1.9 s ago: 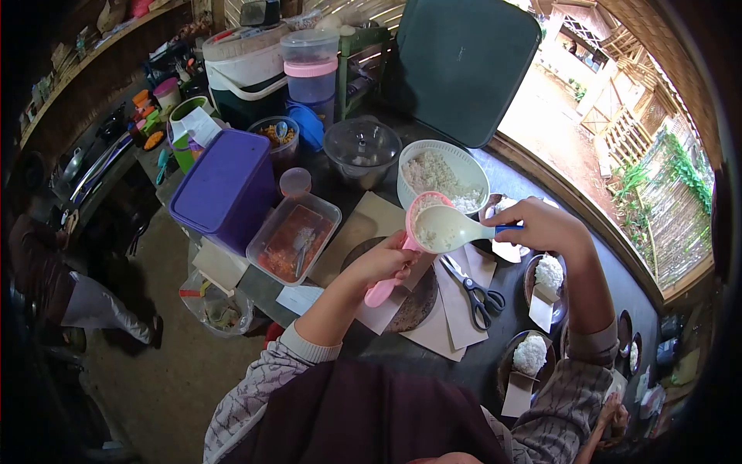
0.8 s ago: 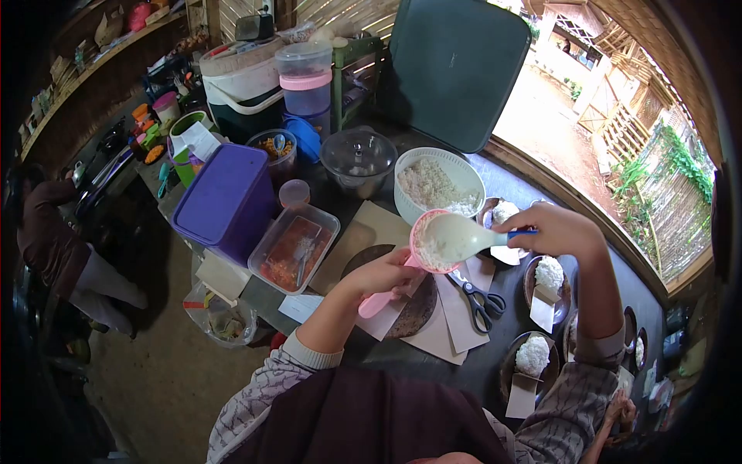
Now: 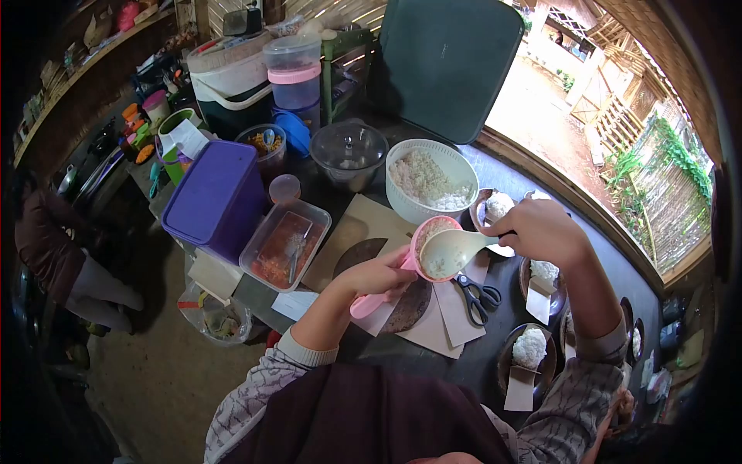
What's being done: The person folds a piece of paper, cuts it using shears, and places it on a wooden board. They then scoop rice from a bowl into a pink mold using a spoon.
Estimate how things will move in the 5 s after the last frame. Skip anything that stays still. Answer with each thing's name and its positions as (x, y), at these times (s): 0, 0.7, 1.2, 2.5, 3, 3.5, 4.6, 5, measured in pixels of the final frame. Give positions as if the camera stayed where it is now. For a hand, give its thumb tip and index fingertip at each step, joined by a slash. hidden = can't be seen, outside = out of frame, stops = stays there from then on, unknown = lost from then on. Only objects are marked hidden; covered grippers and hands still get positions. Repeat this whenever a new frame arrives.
pink rice mold with handle: (430, 254) (420, 242) (425, 249) (406, 241) (399, 246) (399, 246) (389, 237) (384, 232)
white rice spoon with blue handle: (470, 246) (484, 227) (459, 253) (428, 250) (415, 259) (413, 259) (410, 251) (423, 240)
left hand: (416, 275)/(431, 253) (407, 269)/(423, 252) (417, 275)/(422, 256) (386, 207)/(423, 225) (379, 203)/(410, 222) (373, 205)/(410, 217) (374, 203)/(400, 211) (361, 195)/(394, 212)
right hand: (508, 238)/(492, 232) (528, 236)/(513, 219) (492, 263)/(478, 257) (444, 280)/(430, 254) (424, 285)/(416, 259) (422, 284)/(409, 260) (413, 266)/(406, 247) (434, 259)/(422, 245)

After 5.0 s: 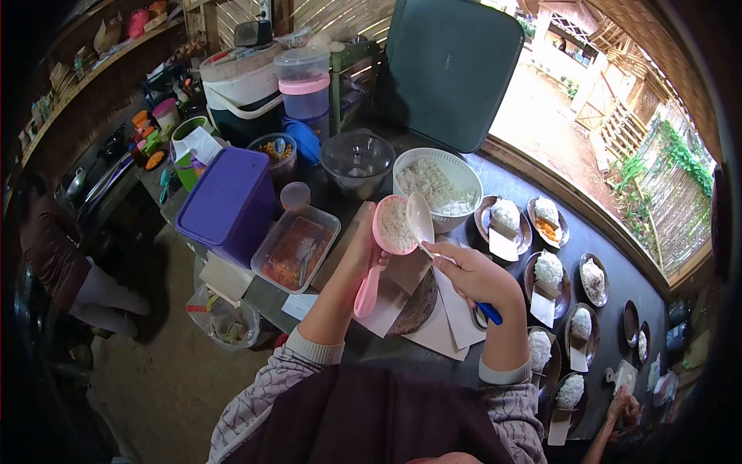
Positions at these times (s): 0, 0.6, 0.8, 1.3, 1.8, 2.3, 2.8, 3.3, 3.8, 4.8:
white rice spoon with blue handle: (428, 242) (414, 251) (411, 249) (419, 249) (416, 249) (405, 260) (419, 260) (411, 257) (409, 264) (414, 258)
right hand: (439, 260)/(427, 248) (421, 267)/(412, 254) (418, 265)/(410, 252) (429, 260)/(416, 250) (422, 267)/(413, 251) (412, 279)/(400, 258) (431, 282)/(416, 261) (415, 276)/(407, 255) (419, 284)/(407, 263) (421, 273)/(410, 257)

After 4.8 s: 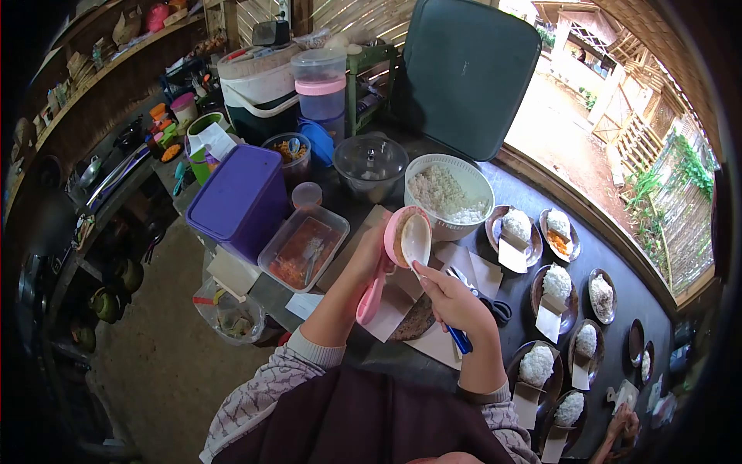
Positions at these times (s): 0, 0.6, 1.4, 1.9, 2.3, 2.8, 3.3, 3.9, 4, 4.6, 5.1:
pink rice mold with handle: (400, 247) (403, 246) (403, 247) (402, 247) (404, 248) (409, 251) (431, 265) (402, 293) (390, 300) (290, 329) (265, 331)
white rice spoon with blue handle: (420, 264) (438, 262) (423, 261) (429, 260) (421, 266) (421, 273) (447, 291) (423, 328) (409, 329) (299, 349) (272, 352)
left hand: (385, 209)/(406, 231) (388, 208)/(412, 227) (386, 212)/(407, 227) (387, 212)/(406, 228) (386, 212)/(404, 228) (387, 214)/(414, 229) (410, 222)/(439, 235) (368, 254)/(403, 260) (356, 264)/(390, 264) (243, 311)/(285, 294) (216, 317)/(255, 294)
right hand: (425, 280)/(416, 263) (453, 276)/(435, 262) (432, 276)/(418, 257) (443, 277)/(426, 260) (429, 282)/(418, 265) (432, 290)/(418, 270) (457, 308)/(444, 284) (437, 353)/(422, 328) (422, 355)/(408, 330) (321, 371)/(300, 349) (296, 371)/(275, 353)

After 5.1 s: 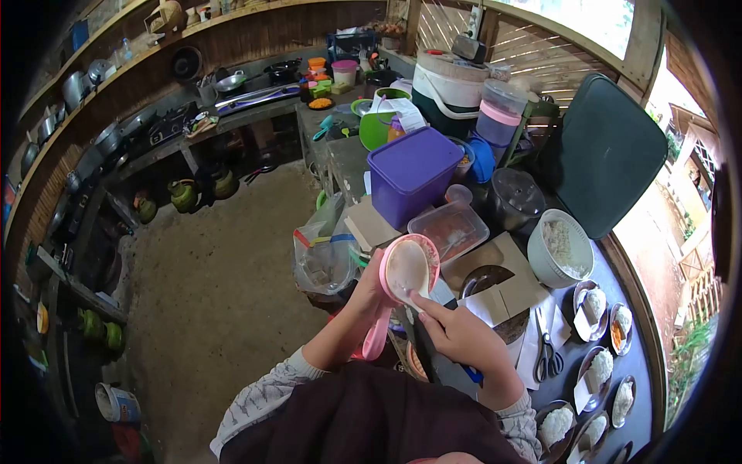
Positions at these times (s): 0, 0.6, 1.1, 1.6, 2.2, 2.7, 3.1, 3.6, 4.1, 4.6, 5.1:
pink rice mold with handle: (405, 276) (408, 284) (409, 281) (410, 276) (423, 277) (424, 279) (441, 275) (491, 283) (540, 308) (561, 332) (544, 333)
white rice spoon with blue handle: (414, 291) (425, 285) (432, 288) (425, 295) (433, 297) (433, 289) (486, 279) (506, 304) (554, 334) (562, 355) (553, 356)
left hand: (373, 243)/(409, 244) (382, 249)/(415, 251) (385, 246)/(416, 250) (376, 241)/(418, 254) (394, 240)/(433, 256) (396, 242)/(432, 252) (421, 235)/(455, 245) (477, 246)/(500, 260) (543, 271)/(556, 294) (569, 299)/(570, 324) (552, 302)/(557, 317)
right hand: (426, 316)/(414, 294) (437, 308)/(425, 285) (444, 307)/(432, 286) (435, 321)/(425, 298) (439, 329)/(433, 303) (447, 317)/(436, 294) (485, 316)/(495, 281) (506, 330)/(506, 310) (551, 357)/(552, 337) (557, 371)/(559, 354) (548, 370)/(551, 353)

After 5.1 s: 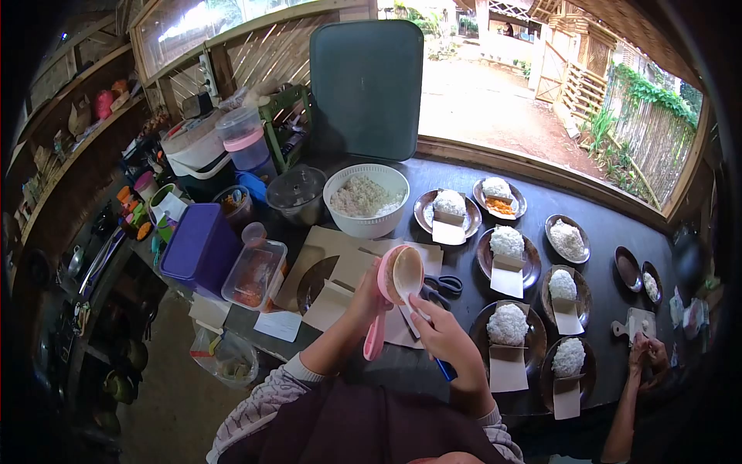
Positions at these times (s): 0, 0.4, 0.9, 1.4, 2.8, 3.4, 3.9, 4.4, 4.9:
pink rice mold with handle: (394, 283) (396, 285) (399, 289) (388, 280) (392, 287) (341, 242) (322, 234) stops
white rice spoon with blue handle: (412, 298) (415, 298) (409, 302) (436, 274) (408, 301) (421, 268) (375, 185) (369, 179) (375, 196)
left hand: (372, 256)/(398, 259) (377, 257)/(400, 263) (380, 262)/(401, 270) (361, 252)/(393, 255) (371, 263)/(394, 260) (310, 223)/(344, 222) (295, 224)/(324, 214) stops
right hand: (414, 314)/(411, 296) (419, 314)/(413, 296) (411, 318)/(406, 299) (441, 298)/(435, 278) (417, 317)/(410, 300) (429, 300)/(434, 264) (395, 199)/(392, 179) (388, 179)/(384, 175) (393, 197)/(390, 195)

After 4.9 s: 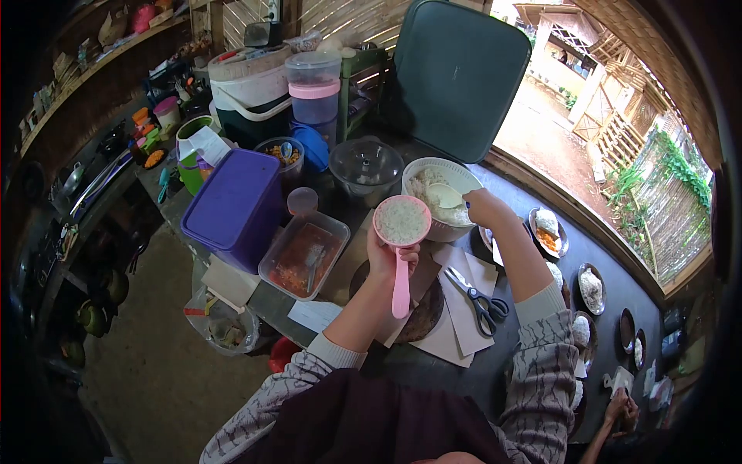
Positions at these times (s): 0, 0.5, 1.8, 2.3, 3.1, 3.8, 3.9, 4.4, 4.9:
pink rice mold with handle: (402, 230) (400, 228) (396, 228) (388, 226) (395, 229) (409, 238) (415, 241) (450, 270) (471, 285)
white rice spoon with blue handle: (453, 200) (449, 208) (452, 212) (471, 200) (430, 214) (456, 216) (463, 214) (497, 263) (522, 281)
left hand: (375, 213)/(409, 212) (375, 213)/(410, 212) (371, 212)/(407, 212) (355, 209)/(391, 215) (363, 210)/(396, 213) (384, 212)/(422, 217) (391, 215)/(428, 221) (432, 238)/(468, 250) (458, 254)/(490, 267)
right hand: (474, 208)/(469, 203) (469, 217)/(465, 212) (473, 213)/(461, 209) (488, 205)/(481, 203) (461, 241)/(449, 218) (481, 271)/(480, 233) (488, 275)/(488, 236) (515, 304)/(518, 274) (534, 325)/(539, 298)

